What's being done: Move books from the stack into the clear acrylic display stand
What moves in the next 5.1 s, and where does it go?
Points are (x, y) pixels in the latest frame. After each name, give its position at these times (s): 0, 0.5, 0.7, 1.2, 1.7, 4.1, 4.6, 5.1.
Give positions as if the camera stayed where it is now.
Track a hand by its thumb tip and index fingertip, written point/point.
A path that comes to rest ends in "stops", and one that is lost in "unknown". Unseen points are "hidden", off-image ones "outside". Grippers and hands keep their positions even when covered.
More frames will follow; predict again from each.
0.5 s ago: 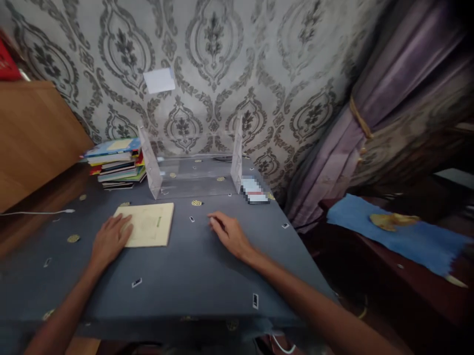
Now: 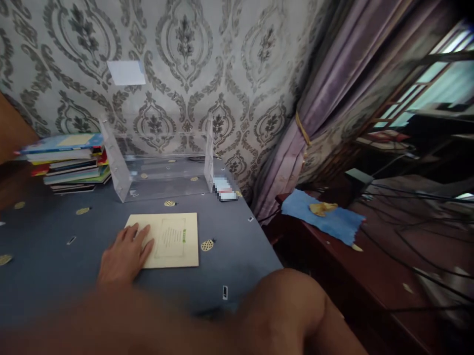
cream and green paperback book: (161, 239) (181, 228) (179, 229) (175, 233) (177, 233) stops
left hand: (146, 240)/(147, 228) (163, 225)/(170, 215) (162, 216)/(165, 208) (162, 214)/(162, 210) (164, 215)/(168, 208) (161, 254)/(169, 249) (173, 226)/(176, 214) (173, 227)/(175, 215)

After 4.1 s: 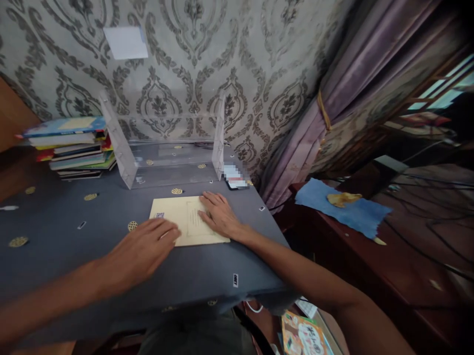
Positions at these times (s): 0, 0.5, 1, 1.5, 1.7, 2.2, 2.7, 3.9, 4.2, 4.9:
cream and green paperback book: (187, 220) (187, 221) (189, 222) (190, 223) (190, 233) (183, 236) stops
left hand: (172, 242)/(180, 237) (183, 214)/(186, 202) (182, 215)/(184, 204) (182, 214)/(188, 206) (179, 204)/(183, 204) (185, 232)/(188, 216) (183, 231)/(189, 217) (177, 213)/(184, 208) stops
right hand: (201, 211)/(200, 199) (198, 222)/(199, 203) (207, 215)/(207, 199) (211, 222)/(213, 206) (216, 249)/(217, 236) (166, 224)/(160, 216) (178, 209)/(176, 198) (206, 213)/(208, 206) (182, 236)/(179, 220) (202, 225)/(196, 212)

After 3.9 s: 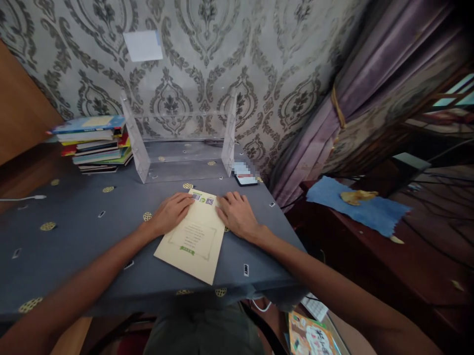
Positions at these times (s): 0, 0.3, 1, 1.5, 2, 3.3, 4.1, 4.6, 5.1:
cream and green paperback book: (195, 232) (194, 232) (194, 231) (183, 227) (184, 226) (187, 225) (185, 223) (181, 218) (190, 219)
left hand: (189, 206)/(195, 201) (186, 205)/(193, 201) (187, 206)/(193, 200) (181, 200)/(187, 196) (223, 219)/(218, 208) (222, 216)/(219, 209) (171, 273)/(184, 241) (184, 257)/(198, 239) (182, 252)/(200, 242)
right hand: (216, 207)/(218, 200) (193, 227)/(190, 213) (213, 218)/(206, 206) (218, 209)/(212, 203) (231, 198)/(221, 194) (234, 198)/(223, 192) (224, 212)/(217, 210) (204, 206)/(198, 197) (202, 233)/(198, 241)

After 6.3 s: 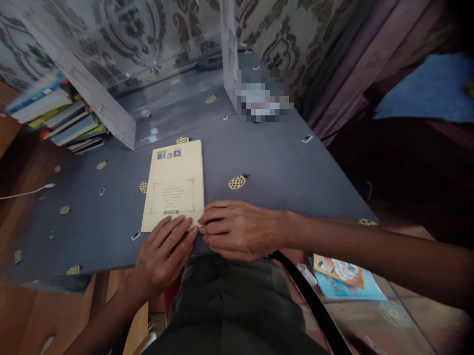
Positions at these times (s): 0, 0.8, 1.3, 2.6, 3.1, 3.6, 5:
cream and green paperback book: (174, 185) (171, 188) (173, 192) (162, 145) (156, 168) (182, 176) (193, 182)
left hand: (186, 242)/(200, 230) (156, 227)/(168, 219) (147, 170)/(145, 161) unknown
right hand: (208, 249)/(211, 248) (199, 153)/(192, 155) (195, 183)/(190, 157) (201, 151)/(212, 157) (201, 159)/(187, 151) (205, 178)/(191, 146) (211, 164)/(206, 153)

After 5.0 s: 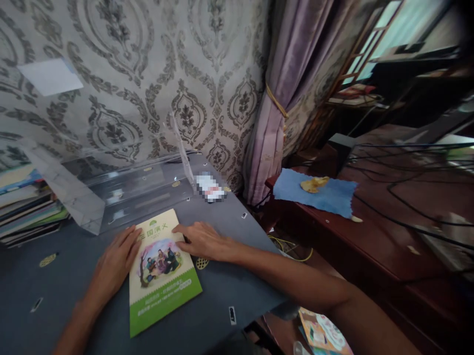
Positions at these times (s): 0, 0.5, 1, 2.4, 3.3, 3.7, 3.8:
left hand: (138, 243)/(142, 231) (136, 242)/(140, 231) (136, 242)/(139, 230) (172, 227)/(177, 216) (168, 234)/(180, 225) (173, 253)/(184, 240) (174, 257)/(185, 244)
right hand: (178, 245)/(174, 233) (138, 250)/(136, 239) (155, 237)/(154, 220) (185, 222)/(170, 219) (185, 220)/(169, 207) (186, 225)/(168, 224) (186, 228)/(167, 229)

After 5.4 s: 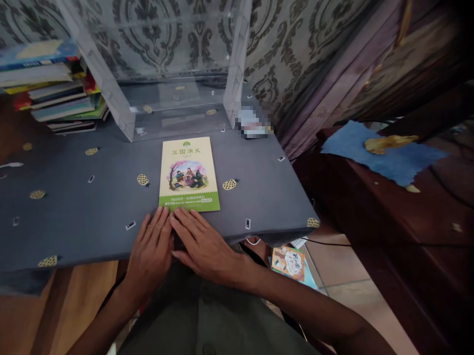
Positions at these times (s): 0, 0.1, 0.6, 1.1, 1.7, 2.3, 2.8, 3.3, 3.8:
cream and green paperback book: (188, 173) (188, 172) (189, 175) (190, 181) (196, 175) (187, 151) (183, 133) (182, 140) (179, 139)
left hand: (170, 235)/(175, 213) (171, 234)/(177, 213) (170, 201)/(172, 184) unknown
right hand: (172, 253)/(167, 219) (189, 242)/(183, 213) (200, 170)/(198, 158) (201, 147)/(198, 137) (203, 147)/(203, 133) (204, 143)/(194, 141) (210, 134)/(201, 131) (213, 154)/(209, 144) (213, 153)/(209, 146)

